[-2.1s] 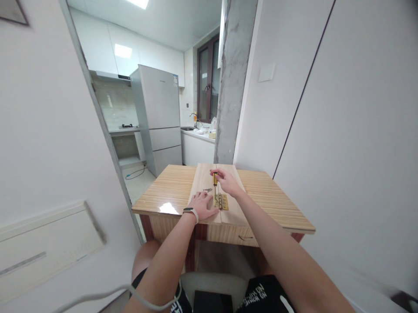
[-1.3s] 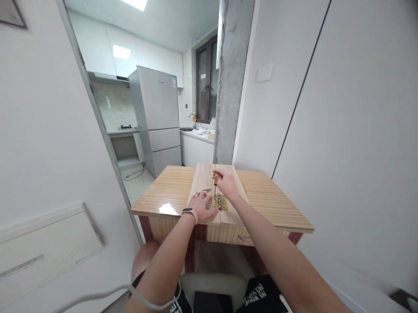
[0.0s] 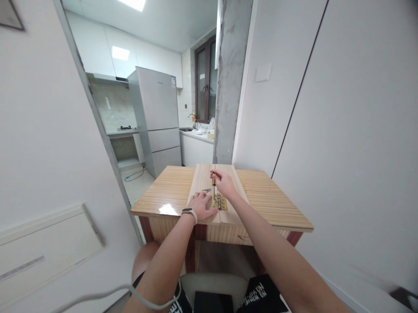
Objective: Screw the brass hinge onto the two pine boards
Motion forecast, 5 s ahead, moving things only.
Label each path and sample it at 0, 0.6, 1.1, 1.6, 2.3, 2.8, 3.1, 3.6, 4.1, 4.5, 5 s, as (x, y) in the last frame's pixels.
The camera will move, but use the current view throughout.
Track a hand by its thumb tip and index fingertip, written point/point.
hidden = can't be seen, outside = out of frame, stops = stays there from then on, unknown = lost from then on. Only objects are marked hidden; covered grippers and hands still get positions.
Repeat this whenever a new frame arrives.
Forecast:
yellow-handled screwdriver: (214, 184) (215, 182) (228, 179) (249, 197) stops
left hand: (218, 210)/(213, 198) (217, 210)/(213, 197) (217, 210)/(211, 195) (206, 196)/(204, 190) (208, 190)/(209, 191) (213, 187)/(216, 186) (220, 192)/(223, 191) (223, 196)/(226, 197) (224, 197)/(225, 197) (224, 198)/(226, 199) (222, 199)/(224, 194)
right hand: (213, 176)/(210, 172) (215, 180)/(212, 173) (225, 173)/(225, 167) (248, 181)/(248, 190) (244, 183)/(246, 191) (245, 183)/(246, 192) (247, 182)/(248, 192) stops

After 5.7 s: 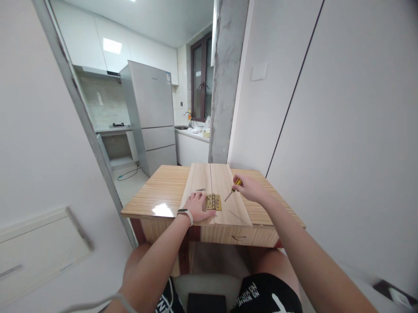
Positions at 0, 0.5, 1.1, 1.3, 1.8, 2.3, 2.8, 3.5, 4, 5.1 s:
yellow-handled screwdriver: (234, 189) (228, 186) (227, 186) (227, 186) (224, 186) (220, 184) stops
right hand: (234, 186)/(235, 185) (229, 184)/(229, 183) (229, 184)/(229, 183) (228, 184)/(229, 182) (227, 183)/(225, 183) (224, 182)/(220, 183) (220, 181)/(220, 181) (220, 182)/(219, 179) (223, 182)/(218, 180) (221, 185)/(218, 184)

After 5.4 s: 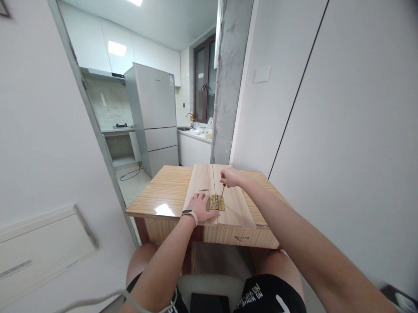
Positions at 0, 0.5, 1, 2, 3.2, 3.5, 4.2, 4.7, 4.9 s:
right hand: (221, 182)/(223, 183) (227, 186)/(223, 184) (221, 183)/(222, 182) (229, 187)/(224, 186) (226, 187)/(224, 184) (221, 183)/(225, 184) (230, 188)/(227, 185) (227, 185)/(226, 184) (222, 185)/(226, 184)

